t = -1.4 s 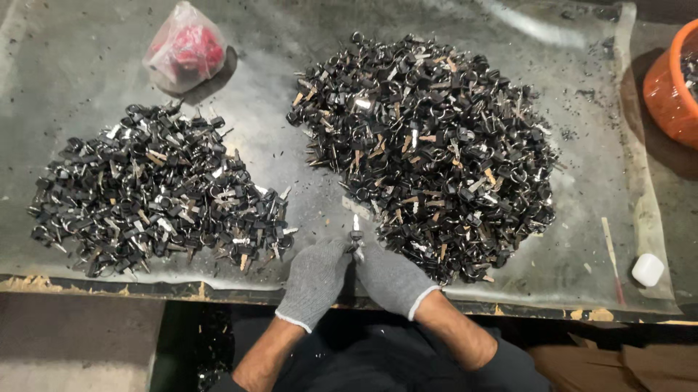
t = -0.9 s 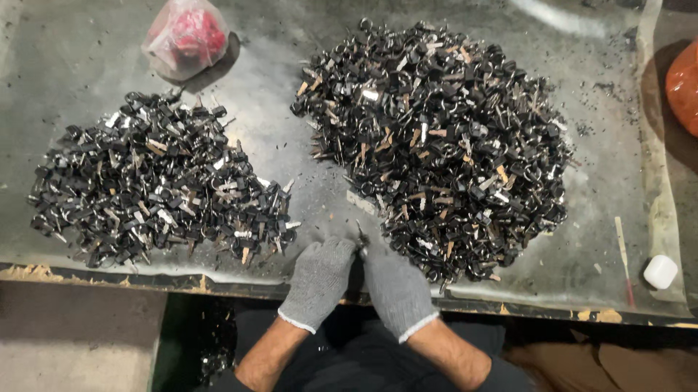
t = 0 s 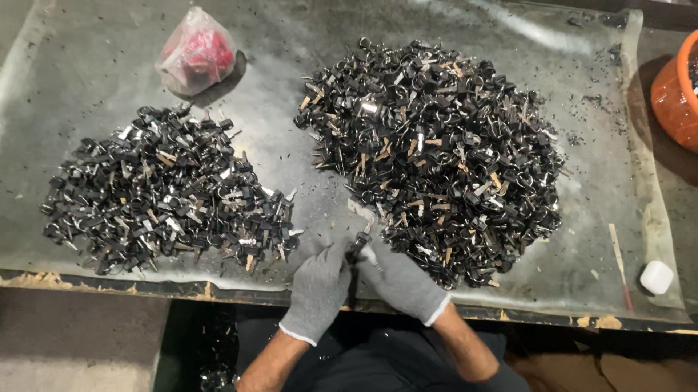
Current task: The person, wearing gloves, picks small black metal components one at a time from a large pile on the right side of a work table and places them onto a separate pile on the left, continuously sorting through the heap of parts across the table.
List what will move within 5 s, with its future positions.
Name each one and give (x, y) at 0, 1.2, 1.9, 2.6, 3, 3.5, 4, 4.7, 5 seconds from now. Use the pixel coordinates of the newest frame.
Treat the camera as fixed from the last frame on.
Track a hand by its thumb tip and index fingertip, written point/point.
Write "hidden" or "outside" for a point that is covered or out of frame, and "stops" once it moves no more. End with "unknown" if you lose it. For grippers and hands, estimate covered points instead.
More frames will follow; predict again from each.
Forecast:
small silver metal lock cylinder: (364, 257) (369, 259) (370, 264) (383, 264) (369, 265) (371, 259) (374, 289) (376, 263) (374, 268)
left hand: (346, 265)/(349, 245) (354, 266)/(350, 267) (321, 238)/(319, 233) (365, 264)/(363, 252) (355, 264)/(358, 257) (352, 268)/(356, 259) (357, 266)/(369, 241) (360, 267)/(360, 259) (358, 269)/(351, 261)
right hand: (358, 268)/(365, 242) (368, 273)/(377, 261) (361, 273)/(376, 238) (377, 280)/(389, 277) (381, 275)/(385, 238) (378, 270)/(386, 265) (375, 305)/(380, 267) (369, 271)/(381, 259) (372, 278)/(375, 252)

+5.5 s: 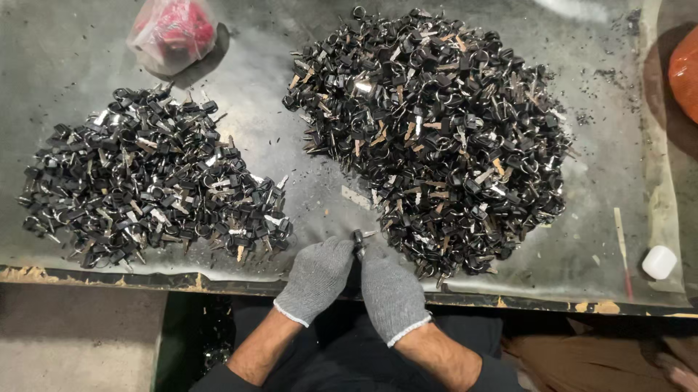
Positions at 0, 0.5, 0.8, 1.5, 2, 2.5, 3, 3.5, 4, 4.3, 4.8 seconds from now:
black-headed keys on a ring: (360, 237) (359, 239) (357, 237) (358, 241) (362, 248) (361, 245) (331, 232) (298, 217) stops
left hand: (347, 258)/(348, 248) (345, 251)/(348, 243) (345, 254)/(348, 246) (342, 256)/(349, 239) (343, 259)/(344, 247) (341, 267)/(358, 247) (379, 234)/(377, 215) (349, 257)/(353, 229) (345, 257)/(350, 246) (348, 252)/(353, 225) (346, 257)/(354, 242)
right hand: (376, 266)/(383, 260) (370, 258)/(381, 247) (365, 264)/(368, 241) (362, 269)/(370, 263) (371, 266)/(374, 257) (371, 274)/(373, 268) (375, 293)/(381, 273) (376, 266)/(381, 261) (374, 264)/(380, 259) (373, 264)/(373, 243) (371, 265)/(376, 259)

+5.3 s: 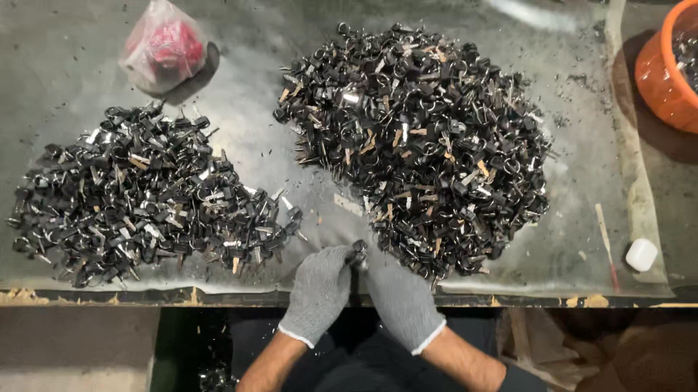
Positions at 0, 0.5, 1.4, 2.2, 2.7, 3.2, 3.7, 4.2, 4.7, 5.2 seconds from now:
small silver metal lock cylinder: (360, 262) (358, 267) (355, 273) (381, 259) (363, 260) (366, 262) (363, 257) (356, 268) (364, 267) (370, 270)
left hand: (344, 266)/(353, 249) (340, 270)/(346, 251) (341, 274)/(353, 255) (348, 262)/(341, 241) (339, 269)/(345, 255) (340, 265)/(349, 242) (343, 268)/(344, 251) (342, 275)/(341, 270) (312, 233)/(311, 243) (351, 261)/(343, 247)
right hand: (378, 271)/(378, 246) (356, 281)/(363, 267) (358, 284)/(361, 281) (375, 271)/(390, 264) (362, 274)/(366, 254) (373, 277)/(375, 239) (369, 273)/(371, 265) (358, 279)/(368, 269) (365, 279)/(368, 261) (368, 289)/(367, 269)

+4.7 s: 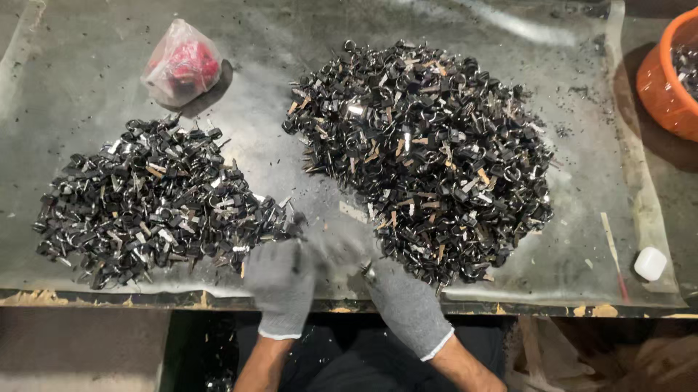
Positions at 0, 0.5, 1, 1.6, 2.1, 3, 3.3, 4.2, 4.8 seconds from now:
left hand: (318, 239)/(317, 249) (357, 268)/(348, 254) (348, 271)/(345, 261) (349, 271)/(349, 260) (347, 273)/(350, 253) (346, 275)/(340, 274) (347, 276)/(346, 271) (361, 261)/(369, 246) (353, 267)/(352, 260)
right hand: (370, 285)/(373, 268) (373, 296)/(373, 276) (365, 286)/(373, 270) (371, 277)/(380, 268) (375, 276)/(381, 274) (373, 289)/(377, 279) (361, 283)/(365, 273) (367, 300)/(373, 288) (367, 279)/(378, 263)

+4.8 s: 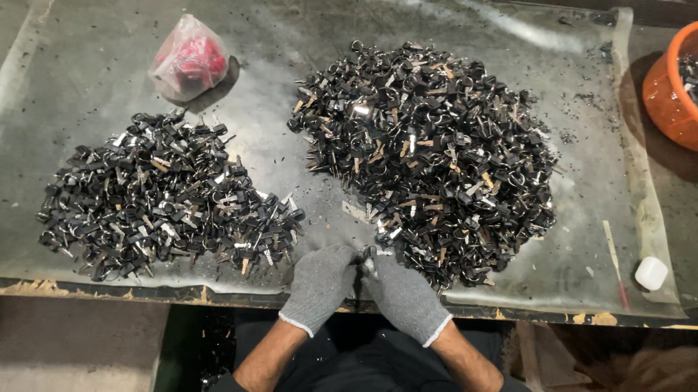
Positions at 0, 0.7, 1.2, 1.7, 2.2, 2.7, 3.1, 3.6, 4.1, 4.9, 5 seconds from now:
left hand: (353, 267)/(352, 259) (351, 266)/(351, 261) (351, 267)/(347, 243) (349, 274)/(354, 263) (349, 273)/(354, 267) (352, 272)/(352, 266) (346, 272)/(350, 251) (349, 275)/(348, 264) (348, 278)/(344, 275) (352, 276)/(351, 270) (353, 275)/(352, 273)
right hand: (367, 280)/(378, 264) (384, 273)/(384, 259) (370, 278)/(380, 274) (376, 272)/(381, 267) (382, 274)/(384, 264) (369, 282)/(377, 266) (380, 284)/(378, 268) (371, 283)/(380, 253) (355, 292)/(361, 276) (373, 286)/(374, 265) (373, 272)/(383, 263)

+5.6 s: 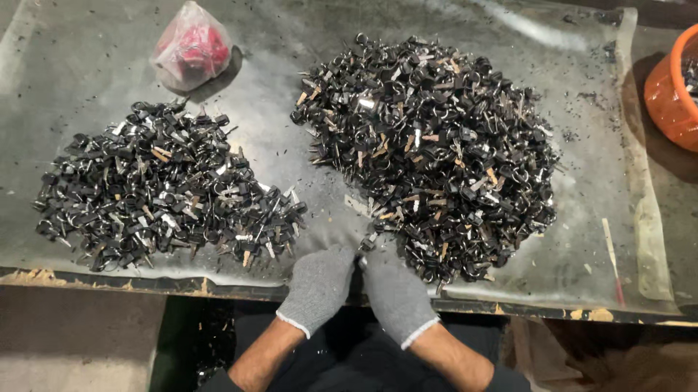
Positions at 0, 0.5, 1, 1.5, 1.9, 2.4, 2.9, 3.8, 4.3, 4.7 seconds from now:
small silver metal lock cylinder: (363, 261) hidden hidden hidden (374, 265) (375, 265) (381, 266) (368, 258) (370, 265) (362, 268)
left hand: (346, 267)/(347, 256) (343, 268)/(345, 262) (345, 269)/(347, 262) (341, 264)/(345, 243) (344, 264)/(343, 240) (353, 280)/(347, 269) (357, 260)/(347, 246) (347, 263)/(350, 243) (347, 268)/(347, 260) (348, 272)/(347, 268)
right hand: (371, 266)/(380, 265) (369, 268)/(380, 268) (372, 267)/(379, 260) (371, 267)/(377, 262) (374, 276)/(375, 244) (374, 281)/(381, 259) (375, 276)/(383, 267) (373, 270)/(382, 255) (374, 276)/(379, 240) (359, 281)/(363, 264)

